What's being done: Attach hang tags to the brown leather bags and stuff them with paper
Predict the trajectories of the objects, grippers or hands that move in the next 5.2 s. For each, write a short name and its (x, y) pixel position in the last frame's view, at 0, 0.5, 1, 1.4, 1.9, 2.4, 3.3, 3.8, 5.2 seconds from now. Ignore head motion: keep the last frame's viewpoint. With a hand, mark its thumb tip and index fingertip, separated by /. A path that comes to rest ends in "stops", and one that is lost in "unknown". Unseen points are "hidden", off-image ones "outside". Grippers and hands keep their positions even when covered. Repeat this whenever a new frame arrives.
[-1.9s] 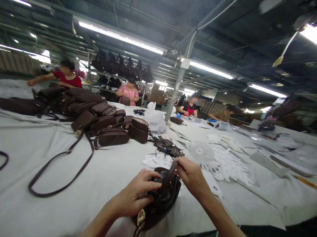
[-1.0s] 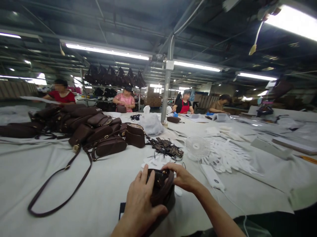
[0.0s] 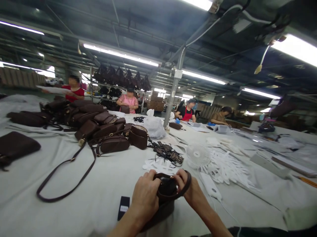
brown leather bag: (166, 197) (155, 203) (152, 200) (151, 200) (145, 198) (144, 204) (144, 196) (148, 196) (150, 192)
left hand: (154, 194)/(161, 188) (152, 203)/(153, 174) (149, 207)/(151, 174) (150, 208)/(152, 175) (144, 187)/(147, 180) (144, 185)/(144, 186) (143, 186)/(142, 189) (145, 185)/(144, 190) (142, 186)/(143, 189)
right hand: (172, 174)/(174, 182) (161, 176)/(165, 184) (160, 181)/(160, 172) (153, 176)/(153, 178) (147, 186)/(148, 190) (147, 191)/(144, 189) (152, 195)/(145, 194) (152, 195)/(149, 197) (153, 193)/(144, 190)

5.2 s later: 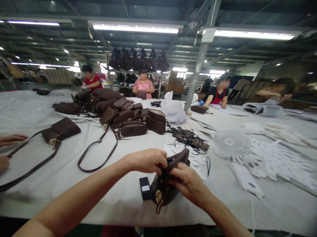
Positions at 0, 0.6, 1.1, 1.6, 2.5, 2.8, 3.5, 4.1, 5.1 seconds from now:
brown leather bag: (169, 179) (169, 180) (169, 176) (172, 173) (173, 179) (175, 176) (174, 178) (175, 179) (178, 174)
left hand: (160, 172)/(161, 175) (163, 173)/(165, 175) (158, 175)/(164, 172) (166, 175)/(164, 172) (166, 178)/(167, 162) (166, 174)/(168, 162) (166, 171)/(168, 159) (163, 163)/(166, 161) (163, 175)/(166, 163)
right hand: (172, 180)/(163, 176) (172, 179)/(168, 179) (177, 171)/(174, 161) (179, 158)/(177, 162) (163, 163)/(167, 167) (159, 165)/(164, 169) (176, 166)/(175, 158) (185, 166)/(182, 160) (160, 169)/(163, 162)

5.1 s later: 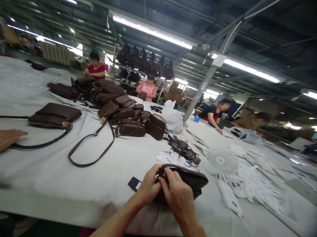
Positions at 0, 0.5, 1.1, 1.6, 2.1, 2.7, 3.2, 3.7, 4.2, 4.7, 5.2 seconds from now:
brown leather bag: (179, 184) (176, 186) (175, 187) (183, 175) (180, 180) (173, 188) (173, 189) (174, 188) (174, 187) (175, 187) (176, 187)
left hand: (162, 182)/(167, 171) (163, 180)/(164, 167) (164, 169)/(167, 169) (164, 169)/(167, 169) (169, 166)/(166, 164) (170, 170)/(170, 160) (172, 170)/(171, 169) (166, 172)/(170, 170) (166, 171)/(164, 167) (168, 170)/(170, 169) (165, 172)/(166, 171)
right hand: (163, 177)/(164, 169) (182, 171)/(180, 176) (178, 176)/(172, 169) unknown

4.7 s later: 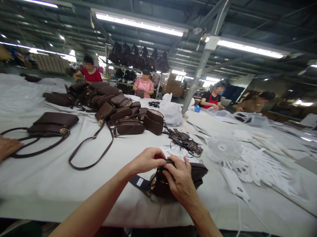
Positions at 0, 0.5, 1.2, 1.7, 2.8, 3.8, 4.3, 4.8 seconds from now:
brown leather bag: (174, 180) (175, 179) (177, 180) (178, 179) (184, 181) (229, 111) (206, 116) (206, 116)
brown leather bag: (154, 122) (154, 122) (154, 122) (154, 122) (154, 122) (154, 122) (152, 123) (159, 149)
left hand: (164, 164)/(166, 163) (161, 166)/(163, 165) (160, 166)/(162, 165) (160, 164)/(163, 163) (168, 187)/(171, 176) (131, 156)/(134, 153) unknown
right hand: (167, 169)/(163, 167) (164, 170)/(164, 169) (176, 170)/(174, 167) (176, 163)/(176, 165) (164, 175)/(163, 179) (194, 120)/(194, 115) (158, 121)/(160, 119) (174, 144)/(175, 144)

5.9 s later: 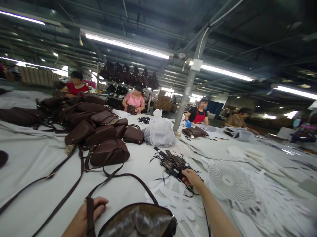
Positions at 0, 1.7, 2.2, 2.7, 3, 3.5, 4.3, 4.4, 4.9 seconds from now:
brown leather bag: (138, 223) outside outside outside outside outside outside outside outside
black hang tag with string: (182, 176) hidden outside outside outside outside outside outside outside

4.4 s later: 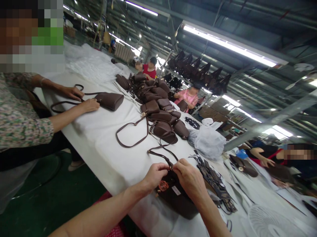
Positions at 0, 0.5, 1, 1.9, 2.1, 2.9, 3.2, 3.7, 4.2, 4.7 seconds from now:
brown leather bag: (179, 196) (180, 196) (179, 194) (181, 195) (182, 197) (187, 187) (188, 186) (187, 196) (184, 193) (184, 193)
black hang tag with string: (174, 192) (174, 190) (176, 192) (181, 191) (181, 191) (181, 189) (173, 177) (173, 175) (168, 155) (161, 160)
left hand: (167, 174)/(173, 172) (167, 168)/(168, 170) (167, 161)/(167, 163) (167, 160)/(165, 162) (169, 161)/(166, 163) (168, 162)/(165, 164) (166, 160)/(163, 161) (170, 163)/(171, 160) (162, 158)/(164, 155) (159, 159)/(161, 157)
right hand: (176, 167)/(174, 171) (177, 169)/(173, 165) (170, 162)/(169, 167) (170, 162)/(169, 165) (170, 162)/(169, 167) (174, 165)/(168, 164) (172, 183)/(168, 185) (177, 175)/(174, 180) (171, 159)/(168, 162) (170, 164)/(164, 162)

